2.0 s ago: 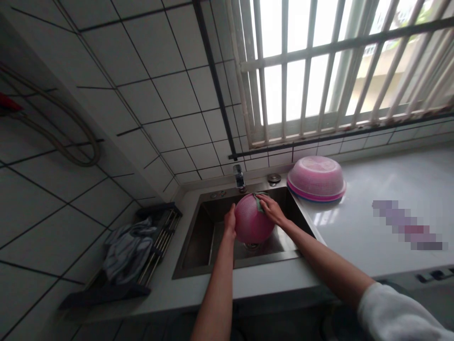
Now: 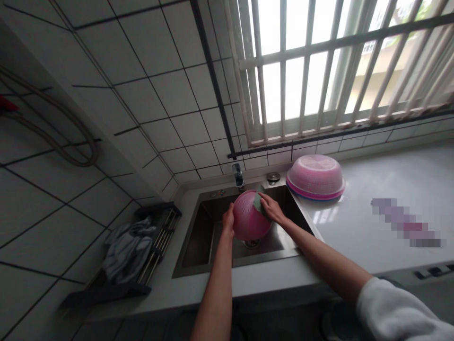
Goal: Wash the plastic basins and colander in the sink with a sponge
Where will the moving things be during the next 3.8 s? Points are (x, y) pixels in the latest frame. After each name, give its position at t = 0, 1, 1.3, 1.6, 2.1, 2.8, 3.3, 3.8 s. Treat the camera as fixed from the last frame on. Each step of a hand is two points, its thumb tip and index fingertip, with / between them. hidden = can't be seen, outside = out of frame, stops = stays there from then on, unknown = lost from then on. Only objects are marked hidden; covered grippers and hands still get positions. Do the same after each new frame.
pink plastic basin: (252, 217) (251, 225) (249, 231) (252, 225) (252, 222) (252, 219) (247, 230) (251, 225)
green scouring cloth: (258, 201) (248, 209) (243, 223) (256, 208) (246, 215) (245, 217) (252, 217) (245, 218)
right hand: (261, 199)/(257, 193) (251, 213)/(246, 205) (245, 225)/(236, 218) (257, 203)/(252, 198) (248, 214)/(243, 207) (245, 220)/(238, 213) (253, 212)/(248, 205) (245, 220)/(238, 214)

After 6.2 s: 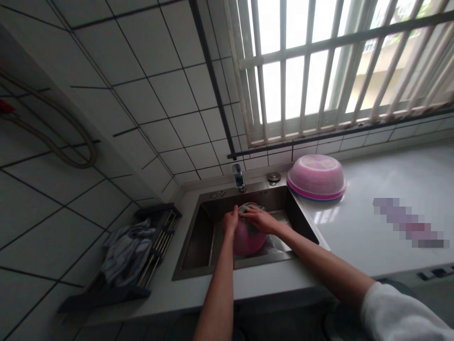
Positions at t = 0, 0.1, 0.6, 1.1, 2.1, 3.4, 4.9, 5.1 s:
pink plastic basin: (250, 232) (249, 231) (247, 230) (251, 227) (255, 220) (253, 222) (248, 232) (252, 224)
green scouring cloth: (248, 221) (245, 223) (254, 220) (247, 218) (260, 205) (256, 205) (243, 220) (256, 207)
left hand: (237, 207)/(239, 215) (236, 206)/(240, 216) (232, 212)/(230, 200) (232, 206)/(238, 215) (242, 204)/(245, 212) (237, 202)/(240, 209) (233, 207)/(237, 214) (234, 203)/(237, 213)
right hand: (248, 221)/(238, 216) (247, 224)/(236, 220) (253, 215)/(249, 205) (247, 221)/(239, 216) (262, 202)/(259, 196) (257, 204)/(254, 197) (246, 224)/(240, 217) (257, 204)/(254, 200)

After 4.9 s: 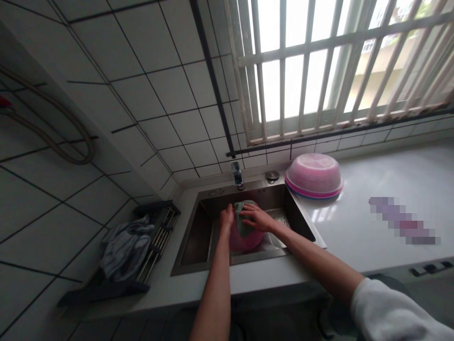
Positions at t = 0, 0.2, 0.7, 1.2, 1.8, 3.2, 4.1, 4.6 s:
pink plastic basin: (247, 229) (250, 221) (250, 222) (246, 226) (249, 222) (251, 231) (241, 212) (214, 209)
green scouring cloth: (241, 218) (254, 205) (243, 213) (249, 215) (246, 209) (246, 224) (265, 220) (263, 205)
left hand: (232, 204)/(236, 211) (233, 200)/(236, 210) (236, 200)/(239, 210) (229, 209)/(229, 201) (231, 201)/(236, 210) (235, 205)/(237, 210) (221, 199)/(225, 208) (195, 212)/(196, 220)
right hand: (244, 221)/(239, 215) (256, 202)/(253, 198) (246, 216)/(242, 208) (251, 211)/(248, 205) (250, 208)/(246, 202) (245, 227)/(238, 220) (257, 211)/(260, 217) (259, 204)/(263, 203)

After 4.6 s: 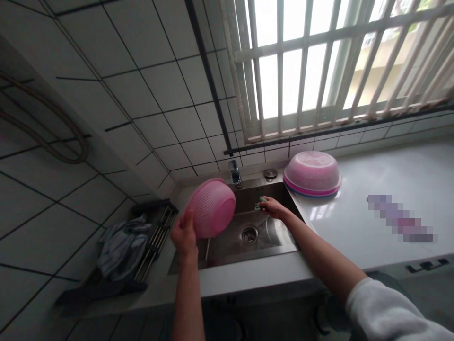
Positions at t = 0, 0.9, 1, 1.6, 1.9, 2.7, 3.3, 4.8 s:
pink plastic basin: (211, 208) (197, 188) (191, 187) stops
green scouring cloth: (260, 204) (260, 208) (259, 210) (281, 192) (294, 182) (274, 190) (261, 196) (263, 198)
translucent white plastic basin: (313, 170) (313, 170) (313, 170) (313, 170) (311, 167) (272, 193) (244, 210) (244, 210)
left hand: (190, 211)/(192, 220) (204, 198)/(202, 197) (202, 200)/(200, 198) (211, 202)/(206, 192) (231, 208)/(234, 205) (221, 209)/(225, 209) (211, 209)/(213, 206) (227, 199)/(233, 207)
right hand: (256, 202)/(260, 201) (256, 214)/(258, 211) (257, 215)/(258, 213) (284, 189)/(280, 183) (304, 185)/(297, 181) unknown

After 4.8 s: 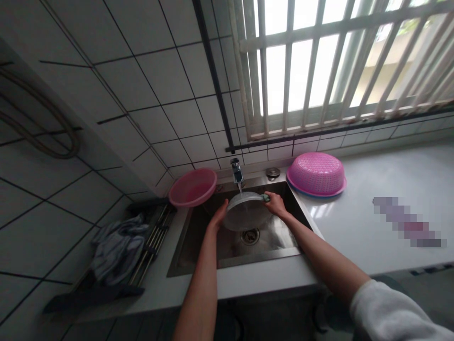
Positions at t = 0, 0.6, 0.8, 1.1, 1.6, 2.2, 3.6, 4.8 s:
translucent white plastic basin: (246, 211) (246, 216) (248, 214) (246, 213) (249, 215) (248, 219) (251, 221) (246, 221)
left hand: (229, 199)/(235, 207) (235, 202)/(236, 202) (238, 210)/(237, 200) (228, 212)/(235, 197) (233, 209)/(232, 195) (235, 207)/(239, 194) (242, 205)/(240, 196) (234, 212)/(229, 197)
right hand: (265, 203)/(263, 201) (268, 214)/(269, 207) (271, 213)/(271, 207) (262, 211)/(265, 201) (264, 204)/(262, 201) (261, 206)/(260, 203) (266, 207)/(263, 204) (262, 207)/(262, 205)

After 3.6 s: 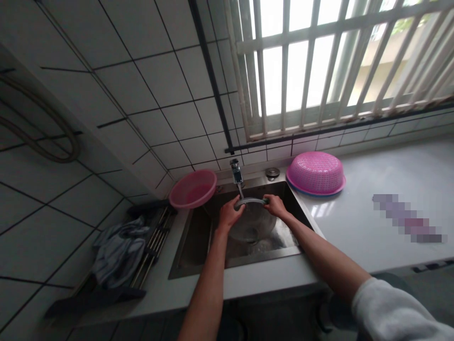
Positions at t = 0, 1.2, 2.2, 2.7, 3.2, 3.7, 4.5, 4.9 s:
green scouring cloth: (265, 201) (264, 200) (265, 193) (255, 199) (270, 195) (262, 196) (248, 211) (245, 209)
translucent white plastic basin: (252, 221) (247, 221) (250, 210) (254, 216) (257, 215) (253, 209) (268, 213) (268, 213)
left hand: (242, 205)/(240, 196) (234, 212)/(229, 197) (234, 208)/(235, 192) (238, 209)/(241, 194) (240, 208)/(241, 196) (238, 206)/(236, 201) (243, 200)/(248, 203) (241, 199)/(252, 203)
right hand: (267, 207)/(263, 204) (262, 207)/(262, 204) (265, 186)/(267, 198) (257, 202)/(258, 200) (270, 185)/(265, 191) (267, 190)/(264, 192) (245, 201)/(247, 208) (246, 203)/(247, 203)

